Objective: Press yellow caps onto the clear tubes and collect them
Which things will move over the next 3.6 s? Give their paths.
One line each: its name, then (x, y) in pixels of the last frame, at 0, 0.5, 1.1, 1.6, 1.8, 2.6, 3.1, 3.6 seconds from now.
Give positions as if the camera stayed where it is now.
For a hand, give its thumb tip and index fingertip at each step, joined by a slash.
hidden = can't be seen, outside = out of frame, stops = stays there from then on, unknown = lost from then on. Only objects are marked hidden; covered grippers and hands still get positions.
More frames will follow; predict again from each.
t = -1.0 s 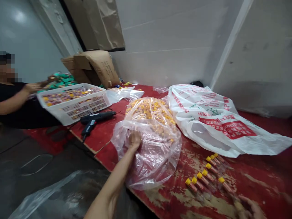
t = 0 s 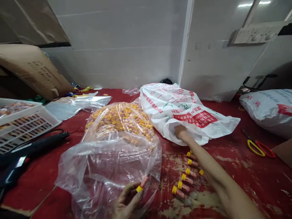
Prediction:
clear tube with yellow cap: hidden (186, 198) (192, 210) (190, 211) (190, 212) (192, 212) (193, 213) (194, 214)
right hand: (173, 130)/(174, 129) (199, 201)/(197, 190) (202, 218)/(197, 211) outside/(198, 217) outside/(197, 216) (204, 218)/outside (206, 216)/outside (205, 217)/outside

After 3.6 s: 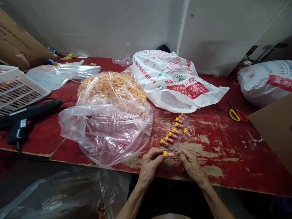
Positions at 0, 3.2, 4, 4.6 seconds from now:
clear tube with yellow cap: (172, 155) (189, 144) stops
clear tube with yellow cap: hidden hidden (149, 136) (174, 148)
left hand: (165, 156)/(165, 152) (105, 111)/(102, 114) (146, 137)/(144, 137) (170, 150)/(167, 150)
right hand: (178, 153)/(176, 158) (168, 100)/(170, 99) (173, 139)/(169, 135) (179, 154)/(174, 146)

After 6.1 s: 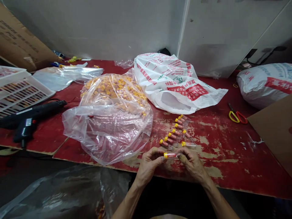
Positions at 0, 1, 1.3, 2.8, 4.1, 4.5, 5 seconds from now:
clear tube with yellow cap: (188, 145) (188, 145) (188, 145) (188, 145) (189, 148) (202, 157) (196, 158)
clear tube with yellow cap: (172, 156) (211, 164) (215, 170) (185, 171) (163, 173) (164, 172) (167, 170)
left hand: (166, 158)/(164, 155) (168, 156)/(170, 153) (168, 158)/(171, 156) (181, 172)/(181, 166) (164, 158)/(167, 156) (173, 166)/(172, 160) (177, 164)/(176, 158)
right hand: (178, 154)/(176, 156) (207, 163)/(207, 165) (214, 170)/(214, 167) (186, 176)/(182, 167) (188, 149)/(187, 146) (198, 159)/(202, 165) (194, 153)/(195, 159)

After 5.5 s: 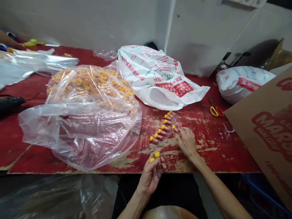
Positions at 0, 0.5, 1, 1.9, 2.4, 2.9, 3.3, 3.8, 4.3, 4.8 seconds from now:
clear tube with yellow cap: (176, 130) (188, 152) (190, 154) (126, 175) hidden hidden hidden hidden hidden hidden
clear tube with yellow cap: (158, 162) (159, 162) (162, 157) (118, 181) hidden hidden hidden hidden hidden hidden
clear tube with yellow cap: (154, 167) (155, 166) (158, 161) (115, 186) hidden hidden hidden hidden hidden hidden
clear tube with yellow cap: (156, 141) (156, 141) (156, 141) (156, 141) (156, 141) (154, 142) (167, 152) (192, 159) (162, 162) (147, 165)
left hand: (161, 159)/(159, 149) (161, 159)/(160, 148) (164, 155)/(163, 145) (125, 176)/(121, 165) unknown
right hand: (177, 135)/(176, 132) (187, 150)/(190, 155) (188, 152)/(189, 156) (134, 191)/(127, 175) (166, 161)/(163, 155) (156, 146)/(154, 142) (166, 153)/(162, 151) (190, 156)/(192, 160) (168, 163)/(163, 159) (160, 143)/(159, 141)

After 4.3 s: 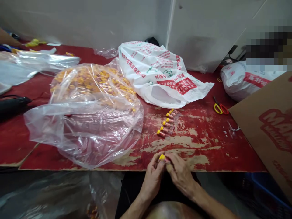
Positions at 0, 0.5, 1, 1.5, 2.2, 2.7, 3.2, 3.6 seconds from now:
clear tube with yellow cap: (165, 160) (150, 163) (151, 164) (152, 162) (152, 169) (151, 167) (153, 163) (151, 165)
clear tube with yellow cap: (162, 134) (163, 140) (192, 154) (186, 155) (157, 166) (155, 164) (157, 160) (155, 162)
clear tube with yellow cap: (166, 130) (166, 130) (166, 130) (166, 130) (166, 131) (184, 151) (188, 153) (171, 152)
left hand: (164, 159)/(164, 153) (147, 158)/(150, 151) (147, 152)/(154, 149) (158, 155)/(157, 150) (156, 160)/(154, 153) (154, 160)/(154, 151) (159, 157)/(157, 149) (157, 160)/(154, 152)
right hand: (170, 162)/(165, 157) (162, 141)/(162, 139) (190, 153)/(193, 156) (185, 151)/(185, 155) (167, 135)/(165, 131) (181, 151)/(183, 153) (185, 155)/(185, 154) (172, 155)/(168, 153)

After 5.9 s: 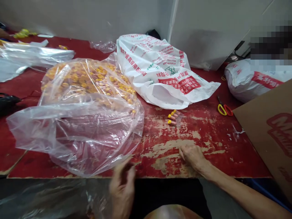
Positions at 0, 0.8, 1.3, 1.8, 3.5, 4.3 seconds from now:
clear tube with yellow cap: (184, 151) (153, 171) (150, 171) (154, 169) hidden hidden
clear tube with yellow cap: (174, 123) (173, 126) (185, 153) (180, 154) hidden hidden
clear tube with yellow cap: (173, 118) (173, 118) (173, 118) (173, 118) (182, 151) (151, 169)
right hand: (182, 149)/(183, 152) (172, 128)/(172, 125) (178, 151)/(184, 155) (178, 151)/(178, 156) (185, 151)/(183, 155) (176, 118)/(175, 115)

